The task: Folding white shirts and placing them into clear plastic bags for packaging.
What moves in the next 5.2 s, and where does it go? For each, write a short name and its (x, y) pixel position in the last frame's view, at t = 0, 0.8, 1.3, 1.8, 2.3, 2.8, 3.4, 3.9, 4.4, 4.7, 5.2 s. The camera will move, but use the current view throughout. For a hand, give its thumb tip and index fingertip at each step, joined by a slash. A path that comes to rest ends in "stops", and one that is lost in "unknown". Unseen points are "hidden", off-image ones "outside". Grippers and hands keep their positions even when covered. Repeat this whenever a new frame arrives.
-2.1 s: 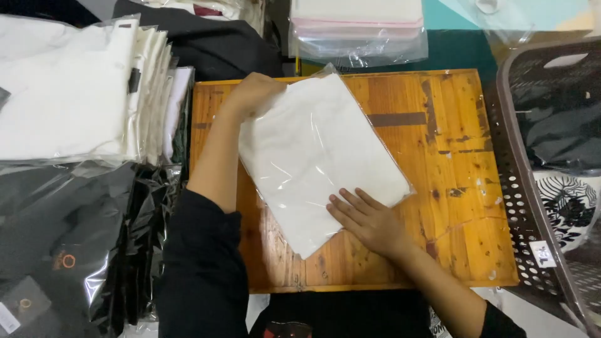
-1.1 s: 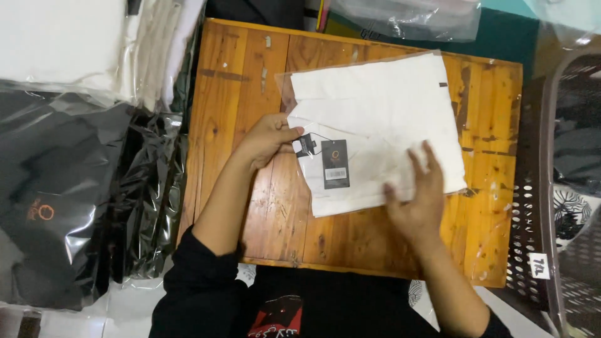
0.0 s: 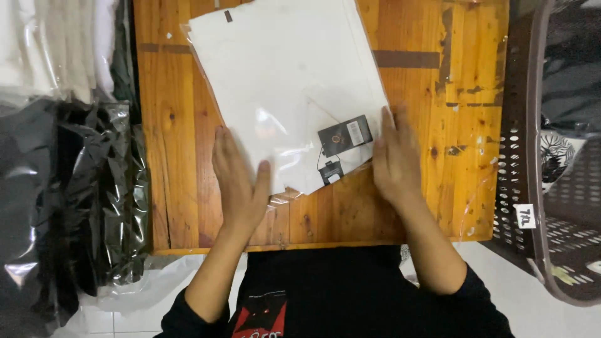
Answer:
white shirt in clear bag: (291, 94) (257, 97) (109, 64) outside outside outside hidden hidden hidden hidden hidden
frosted bag with black print: (558, 158) (558, 158) (558, 158) (558, 158) (558, 158) (558, 158) (558, 158) (558, 158) (558, 158) (558, 158) (572, 170)
folded white collared shirt with tag: hidden hidden hidden hidden hidden hidden (555, 168) (555, 168) (555, 168) (555, 168) (572, 170)
left hand: (268, 163)/(227, 129) (160, 84)/(120, 44) unknown
right hand: (379, 138)/(384, 109) (391, 18)/(400, 18) unknown

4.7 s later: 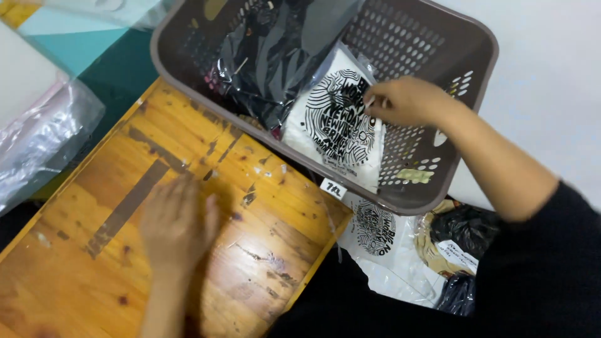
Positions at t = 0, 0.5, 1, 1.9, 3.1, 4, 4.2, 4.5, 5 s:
frosted bag with black print: (336, 120) (343, 110) (349, 137) (253, 146) (107, 264) (150, 257) stops
folded white collared shirt with tag: (336, 120) (344, 109) (349, 136) (253, 145) (93, 279) (124, 281) (126, 277) (128, 276) (117, 287)
left hand: (211, 196)/(198, 185) (289, 128)/(293, 138) (309, 129)/(294, 131) (231, 205)/(231, 186) (223, 268)/(213, 263) (237, 295)/(223, 291) (247, 280)/(223, 273) (226, 273)/(223, 277) (210, 307)/(216, 312)
right hand: (366, 115)/(366, 108) (305, 154)/(314, 143) (340, 107)/(339, 117) (337, 120)/(318, 105) (224, 243)/(232, 244) (184, 168)/(191, 177) (215, 215)/(209, 207) (220, 210)/(220, 203) (212, 235)/(221, 223)

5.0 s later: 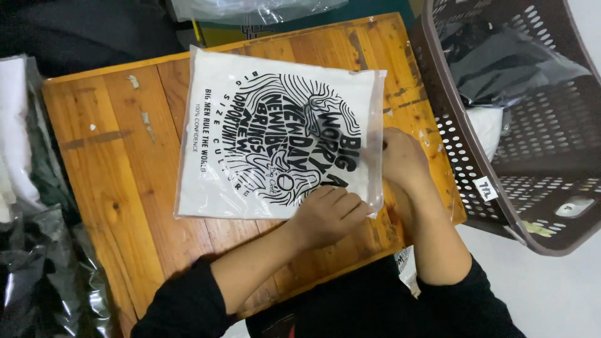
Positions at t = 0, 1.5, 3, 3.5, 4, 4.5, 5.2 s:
frosted bag with black print: (282, 136) (164, 159) (423, 266) (411, 262) stops
folded white collared shirt with tag: (280, 136) (330, 129) (334, 125) (334, 125) (340, 125) (305, 143) (289, 162)
left hand: (364, 201)/(358, 210) (7, 157)/outside (299, 190)/(306, 156) (311, 203)/(314, 162) (258, 73)/(255, 63) (218, 188)/(206, 189) (268, 227)/(234, 196)
right hand: (361, 153)/(366, 151) (388, 115)/(385, 95) (431, 301)/(435, 293) (407, 329)/(403, 324) (411, 282)/(409, 294) (366, 156)/(362, 125) (305, 192)/(300, 148)

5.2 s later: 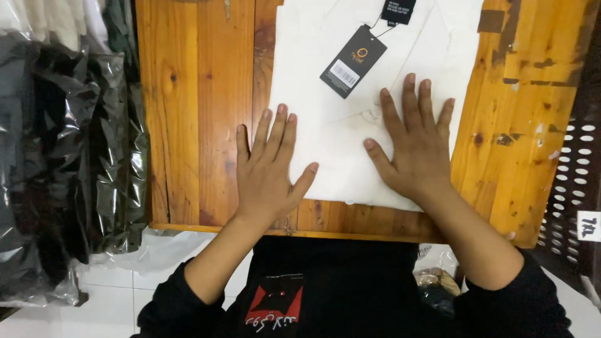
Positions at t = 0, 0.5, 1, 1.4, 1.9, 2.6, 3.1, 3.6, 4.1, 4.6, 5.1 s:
folded white collared shirt with tag: (371, 99) (371, 99) (371, 99) (371, 99) (368, 103) (378, 95) (377, 84) (381, 85) (381, 85) (381, 85) (371, 110)
left hand: (314, 163)/(292, 116) (281, 143)/(266, 104) (319, 71)/(322, 23) (291, 21)/outside (288, 23)/(278, 17) (297, 3)/outside (327, 50)/outside (360, 153)/(359, 105) (299, 142)/(284, 93) (306, 178)/(285, 133) (298, 29)/(283, 7)
right hand: (368, 142)/(385, 90) (425, 110)/(458, 67) (391, 124)/(418, 76) (422, 107)/(442, 64) (454, 47)/(468, 31) (479, 24)/(502, 14) (451, 51)/(461, 16) (380, 148)/(394, 104) (419, 176)/(444, 125) (390, 210)/(389, 170) (454, 36)/(469, 16)

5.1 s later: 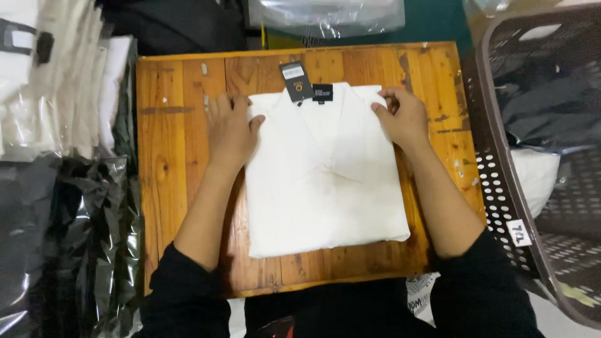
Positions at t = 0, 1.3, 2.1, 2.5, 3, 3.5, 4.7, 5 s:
clear plastic bag: hidden hidden hidden hidden outside outside (313, 120) (270, 93)
left hand: (261, 120)/(248, 107) (274, 5)/(274, 10) outside outside outside outside (243, 72)/(256, 56) (169, 38)/outside
right hand: (375, 110)/(380, 96) (326, 39)/(325, 43) outside (352, 3)/outside (350, 1)/outside (340, 20)/(335, 16) (387, 189)/(378, 175) (394, 146)/(379, 143)

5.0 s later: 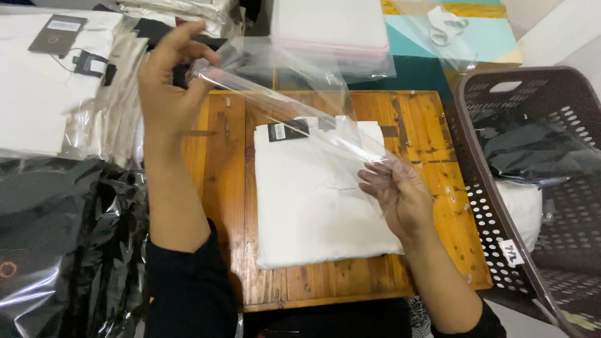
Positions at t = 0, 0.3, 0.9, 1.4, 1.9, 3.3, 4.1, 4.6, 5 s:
clear plastic bag: (296, 108) (253, 122) (266, 146) (231, 155) (228, 154) (235, 149) stops
left hand: (222, 64)/(203, 25) (176, 76)/(133, 30) (200, 68)/(156, 4) (280, 155)/(270, 124) (256, 137)/(240, 106) (320, 189)/(322, 168) (313, 183)/(315, 165) (317, 203)/(328, 172) (316, 199)/(325, 156)
right hand: (395, 165)/(382, 162) (365, 173)/(349, 172) (339, 173)/(326, 176) (327, 178)/(305, 162) (306, 148)/(300, 138) (338, 185)/(334, 172) (338, 200)/(336, 192) (326, 159)/(321, 138) (333, 174)/(337, 151)

